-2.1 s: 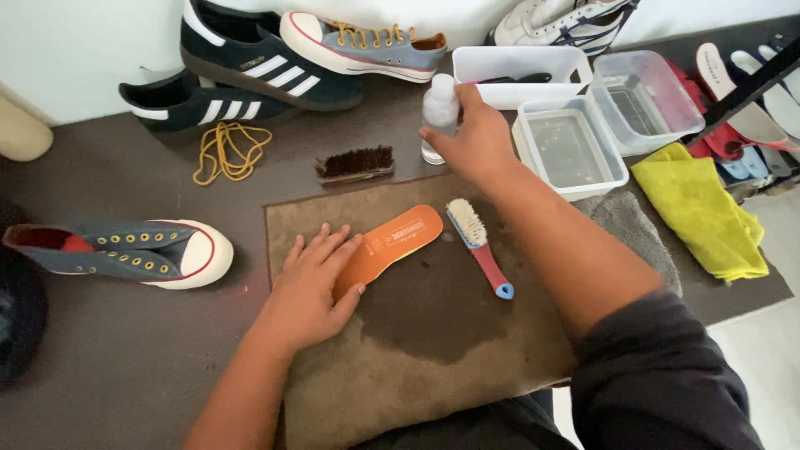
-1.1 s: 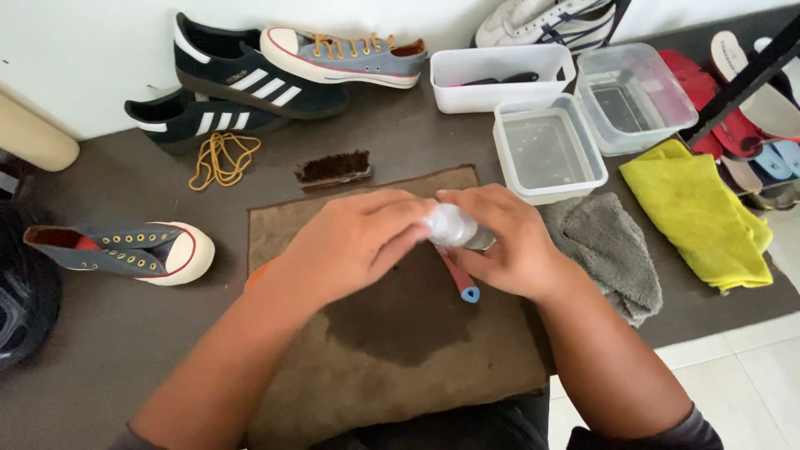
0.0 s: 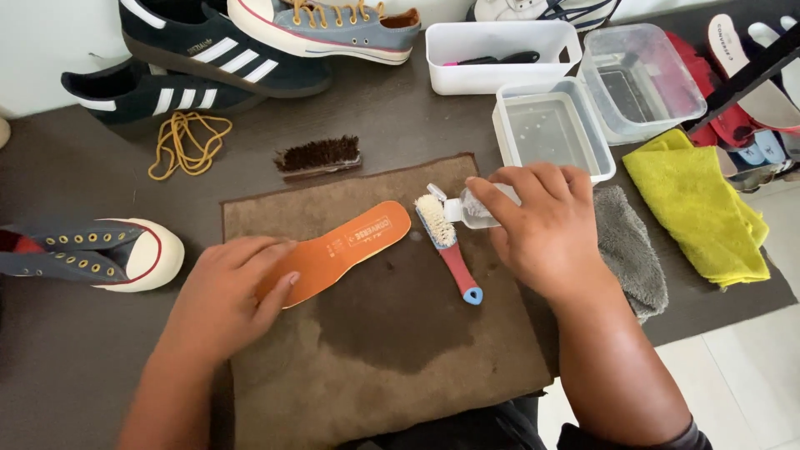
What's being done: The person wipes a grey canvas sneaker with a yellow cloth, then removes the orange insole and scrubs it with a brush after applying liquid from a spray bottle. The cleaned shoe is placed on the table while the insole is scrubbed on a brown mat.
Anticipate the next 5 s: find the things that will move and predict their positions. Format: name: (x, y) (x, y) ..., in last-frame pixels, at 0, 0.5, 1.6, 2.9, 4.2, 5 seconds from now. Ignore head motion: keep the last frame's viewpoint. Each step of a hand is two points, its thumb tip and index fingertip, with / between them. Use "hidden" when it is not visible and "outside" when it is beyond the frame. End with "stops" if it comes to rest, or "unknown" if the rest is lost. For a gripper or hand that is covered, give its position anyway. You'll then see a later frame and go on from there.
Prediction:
clear plastic flip-cap bottle: (488, 206) (478, 199) (466, 189) (481, 200) stops
orange insole: (331, 255) (316, 250) (313, 256) (298, 270) stops
right hand: (505, 213)/(476, 183) (489, 199)/(464, 175) (480, 187)/(450, 167) (473, 218)/(473, 165) (483, 206)/(464, 176) (470, 223)/(469, 170)

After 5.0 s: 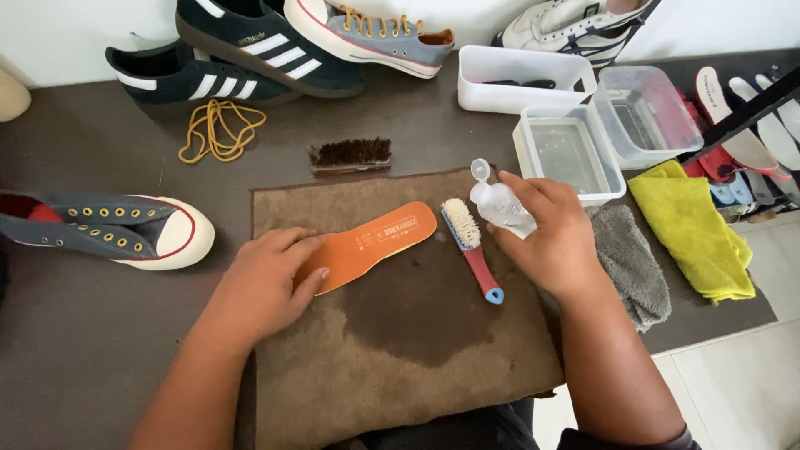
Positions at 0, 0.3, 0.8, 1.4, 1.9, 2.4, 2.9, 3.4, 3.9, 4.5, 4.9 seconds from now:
clear plastic flip-cap bottle: (504, 209) (503, 208) (510, 210) (524, 198) (482, 109) (453, 106) (454, 114) stops
red and blue scrub brush with white bristles: (472, 251) (472, 251) (472, 251) (472, 251) (472, 251) (472, 251) (472, 251) (472, 249) (548, 202) (573, 159) (572, 162)
left hand: (322, 272)/(320, 243) (324, 272)/(323, 244) (325, 271)/(323, 243) (322, 271)/(321, 241) (323, 279)/(324, 243) stops
right hand: (497, 225)/(503, 175) (492, 224)/(502, 171) (497, 225)/(509, 165) (497, 201)/(537, 130) (465, 109)/(504, 55) (434, 108)/(466, 68) (471, 216)/(501, 228) (487, 274)/(495, 264) (555, 229)/(556, 223) (580, 171)/(588, 168) (577, 173)/(586, 170)

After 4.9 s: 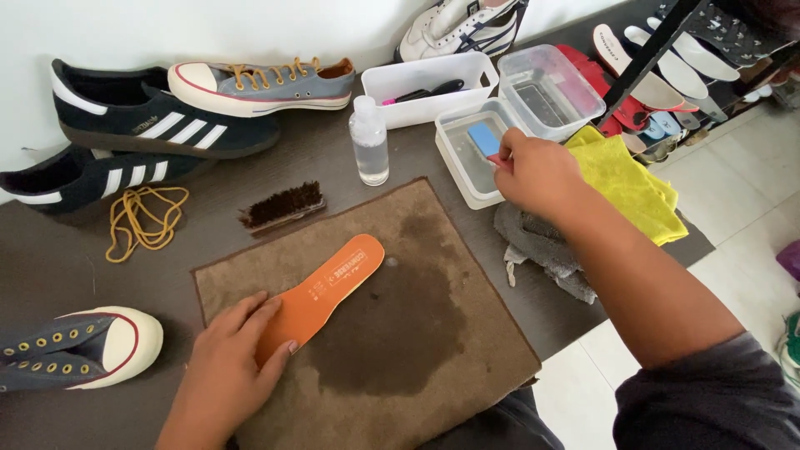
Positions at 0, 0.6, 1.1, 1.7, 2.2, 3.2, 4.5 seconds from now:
red and blue scrub brush with white bristles: (495, 156) (501, 148) (531, 110) (528, 123) (511, 157) (534, 152) (524, 165)
right hand: (501, 167)/(509, 161) (508, 162)/(515, 156) (534, 134)/(535, 105) (532, 143)/(532, 122) (518, 172)/(510, 160) (533, 170)/(544, 157) (524, 179)/(529, 166)

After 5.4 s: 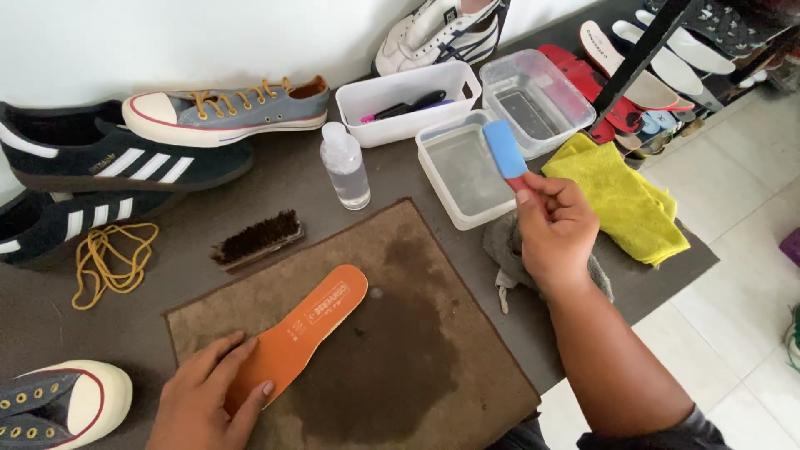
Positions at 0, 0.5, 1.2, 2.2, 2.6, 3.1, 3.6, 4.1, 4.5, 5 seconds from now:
orange insole: (294, 340) (295, 339) (294, 338) (295, 337) (294, 338) (293, 338) (301, 352) (305, 338) (320, 321) (349, 386)
left hand: (267, 386)/(253, 340) (268, 387)/(254, 339) (268, 388)/(253, 339) (267, 386)/(253, 340) (268, 387)/(252, 340) (269, 388)/(252, 343) (278, 410)/(270, 356) (263, 380)/(285, 343) (268, 353)/(282, 341) (314, 371)/(316, 364)
right hand: (524, 191)/(528, 180) (515, 192)/(519, 182) (510, 195)/(511, 185) (529, 194)/(531, 184) (532, 195)/(532, 184) (511, 197)/(530, 179) (519, 197)/(536, 182) (524, 193)/(541, 180) (526, 192)/(541, 181) (520, 196)/(532, 186)

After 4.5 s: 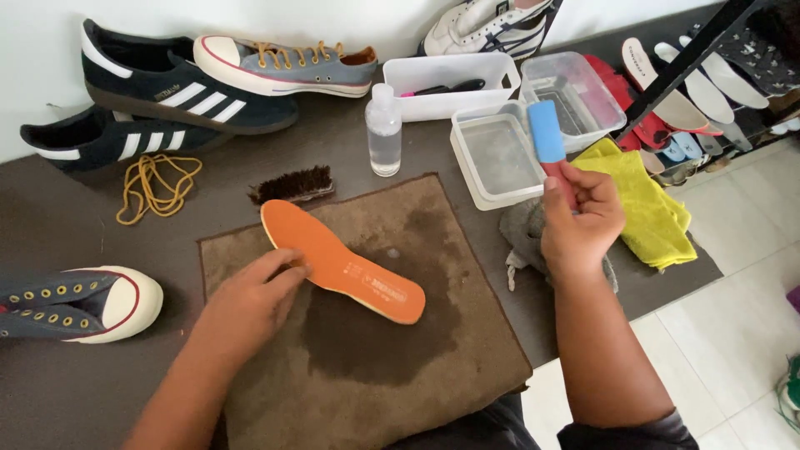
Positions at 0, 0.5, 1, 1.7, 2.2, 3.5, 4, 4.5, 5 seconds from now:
red and blue scrub brush with white bristles: (554, 164) (540, 174) (553, 164) (550, 164) (507, 200) (378, 297) (366, 297) (366, 329) (365, 327)
orange insole: (341, 265) (360, 323) (359, 325) (362, 293) (362, 290) (359, 310) (353, 309) (345, 311) (344, 312)
left hand: (291, 283)/(304, 276) (331, 304)/(334, 298) (322, 284)/(327, 248) (296, 292)/(291, 282) (298, 274)/(290, 250) (331, 273)/(322, 242) (336, 283)/(327, 238) (352, 365)/(333, 263) (353, 378)/(334, 264)
right hand: (551, 176)/(567, 168) (545, 181)/(557, 173) (555, 178)/(568, 170) (545, 178)/(563, 164) (503, 213)/(531, 177) (367, 288)/(387, 276) (352, 283)/(369, 271) (351, 305)/(362, 300) (344, 311)/(356, 300)

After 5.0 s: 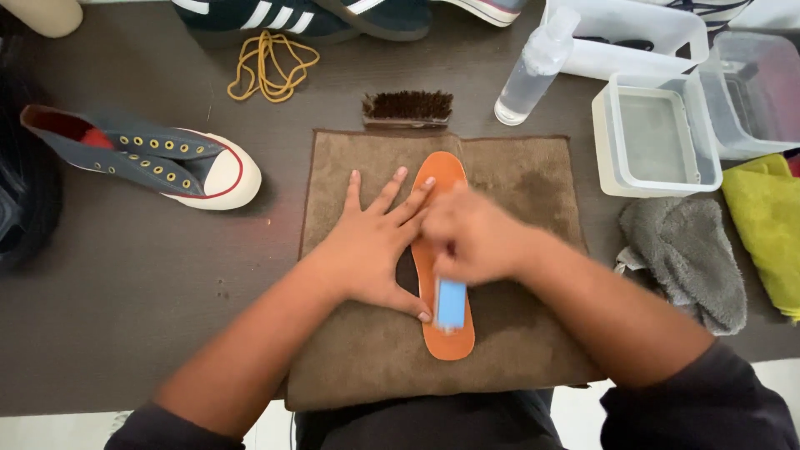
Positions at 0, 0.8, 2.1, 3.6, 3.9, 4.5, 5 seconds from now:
red and blue scrub brush with white bristles: (451, 278) (460, 251) (466, 272) (464, 320) (458, 297) (465, 276) (439, 270)
right hand: (433, 255)/(450, 248) (444, 229)/(462, 221) (447, 251)/(461, 247) (434, 295)/(445, 293) (437, 270)/(451, 263) (448, 244)/(464, 242) (427, 236)/(455, 242)

